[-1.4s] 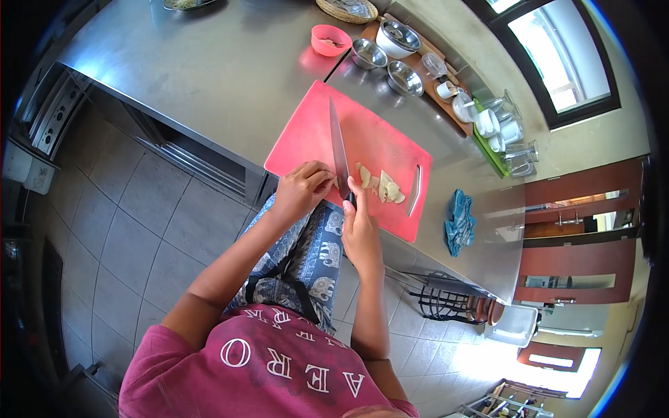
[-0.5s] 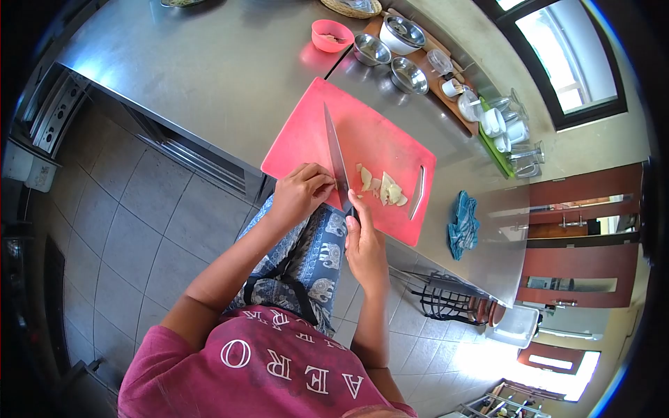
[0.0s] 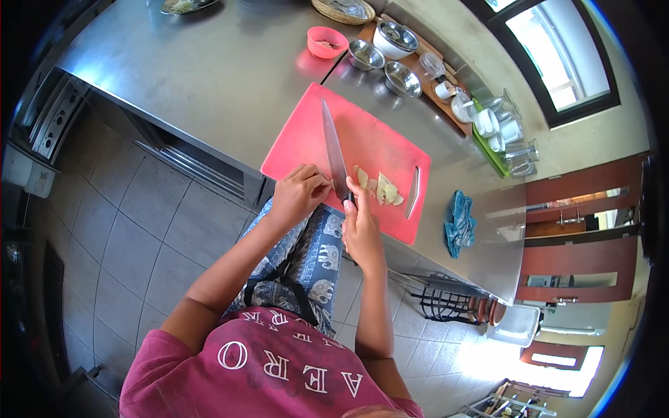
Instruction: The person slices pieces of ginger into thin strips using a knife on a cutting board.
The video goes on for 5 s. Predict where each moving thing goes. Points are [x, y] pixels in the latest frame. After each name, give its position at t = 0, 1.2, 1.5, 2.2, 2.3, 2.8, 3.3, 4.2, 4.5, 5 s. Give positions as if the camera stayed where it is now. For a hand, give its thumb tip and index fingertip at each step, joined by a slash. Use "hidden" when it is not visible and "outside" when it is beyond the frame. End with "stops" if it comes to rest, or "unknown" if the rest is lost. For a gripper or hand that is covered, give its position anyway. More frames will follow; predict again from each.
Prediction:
chef's knife with black handle: [338, 169] [336, 167] [333, 169] [338, 169] [345, 170] [383, 188] [391, 200] [389, 199] [403, 202] [400, 204]
small bunch of cut ginger: [331, 185] [330, 185] [329, 186] [328, 187] [332, 184] [345, 188] [337, 157] [334, 146] stops
left hand: [326, 187]/[325, 183] [325, 188]/[324, 184] [325, 186]/[323, 185] [327, 187]/[324, 184] [326, 186]/[325, 183] [352, 196]/[347, 172] [340, 157]/[335, 150] [334, 139]/[336, 129] [367, 185]/[367, 175] [346, 171]/[344, 166]
right hand: [345, 200]/[348, 179] [344, 200]/[347, 181] [340, 204]/[344, 181] [347, 198]/[350, 177] [355, 202]/[353, 183] [383, 226]/[388, 204] [391, 242]/[393, 220] [386, 242]/[392, 220] [398, 244]/[403, 224] [395, 248]/[402, 227]

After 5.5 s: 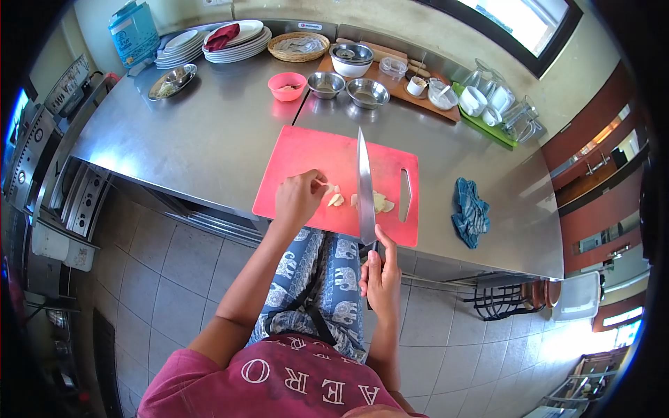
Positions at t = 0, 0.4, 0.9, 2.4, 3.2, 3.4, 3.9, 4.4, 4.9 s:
chef's knife with black handle: [367, 207] [372, 208] [374, 212] [357, 218] [337, 217] [336, 217] [334, 214] [333, 211] [332, 201]
small stack of ginger slices: [334, 199] [338, 198] [327, 203] stops
left hand: [325, 189]/[321, 184] [338, 200]/[335, 198] [329, 198]/[328, 193] [317, 200]/[317, 192] [325, 208]/[321, 203] [325, 208]/[321, 205] stops
right hand: [372, 250]/[376, 227] [375, 252]/[380, 229] [377, 255]/[382, 233] [362, 258]/[367, 237] [345, 264]/[349, 241] [349, 263]/[351, 239] [345, 259]/[347, 234] [346, 259]/[348, 234] [344, 240]/[346, 219]

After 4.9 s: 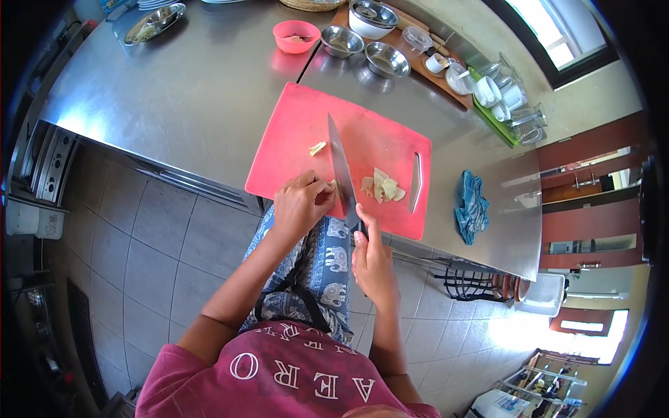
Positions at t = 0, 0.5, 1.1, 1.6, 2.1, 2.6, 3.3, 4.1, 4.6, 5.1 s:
right hand: [355, 234]/[359, 209] [351, 244]/[358, 217] [347, 227]/[355, 200] [348, 240]/[356, 212] [347, 238]/[354, 212] [349, 229]/[357, 202] [344, 238]/[353, 210] [345, 244]/[351, 217] [342, 231]/[349, 206] [349, 231]/[355, 204]

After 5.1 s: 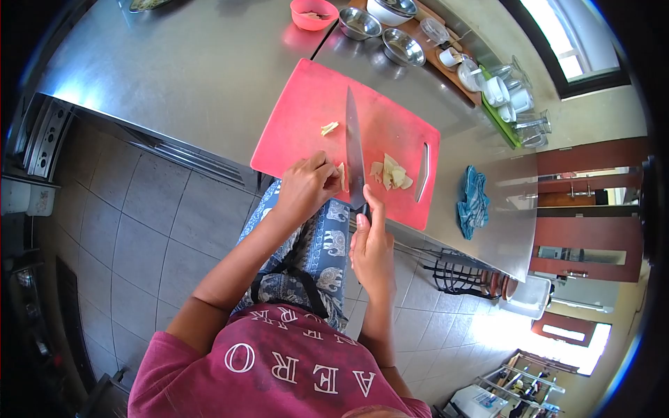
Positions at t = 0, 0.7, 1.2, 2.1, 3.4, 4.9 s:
chef's knife with black handle: [355, 169] [347, 167] [356, 169] [346, 169] [403, 211] [428, 232]
small stack of ginger slices: [342, 175] [341, 170] [340, 174] [338, 172] [337, 135] [331, 130]
left hand: [336, 179]/[329, 178] [337, 178]/[329, 179] [335, 177]/[328, 176] [335, 179]/[327, 180] [342, 142]/[340, 129] [386, 163]/[395, 155]
right hand: [359, 217]/[366, 189] [342, 223]/[354, 192] [366, 197]/[366, 177] [342, 219]/[352, 192] [402, 247]/[407, 223] [421, 270]/[425, 248]

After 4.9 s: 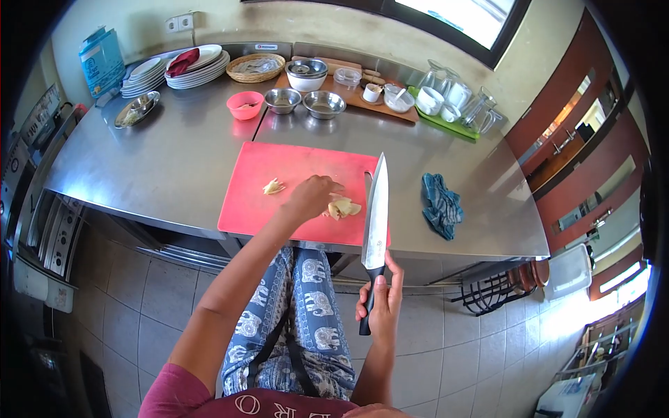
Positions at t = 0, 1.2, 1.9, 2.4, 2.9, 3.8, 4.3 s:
chef's knife with black handle: [375, 236] [365, 237] [321, 242] [332, 242] [335, 244] stops
left hand: [331, 200]/[339, 191] [338, 208]/[339, 197] [262, 206]/[249, 201] [301, 210]/[291, 207] [296, 195]/[298, 185] [299, 188]/[301, 184] [293, 194]/[293, 186]
right hand: [382, 274]/[383, 254] [374, 272]/[379, 253] [333, 276]/[336, 255] [348, 275]/[349, 255] [347, 277]/[349, 256] [351, 280]/[353, 259] [350, 280]/[354, 259]

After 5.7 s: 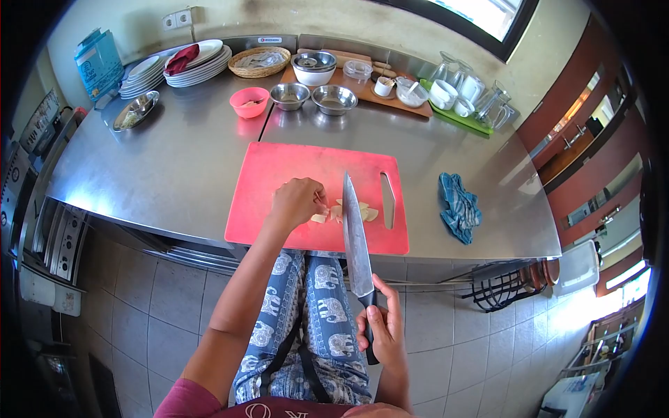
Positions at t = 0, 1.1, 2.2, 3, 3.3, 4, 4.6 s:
chef's knife with black handle: [359, 261] [337, 242] [328, 220] [321, 211] [321, 210] [321, 198] [318, 204]
left hand: [320, 209]/[319, 203] [317, 216]/[314, 208] [317, 218]/[312, 214] stops
right hand: [371, 304]/[372, 278] [352, 296]/[356, 260] [348, 266]/[346, 242] [341, 258]/[339, 221] [344, 260]/[341, 228] [337, 236]/[339, 211] [339, 251]/[340, 224]

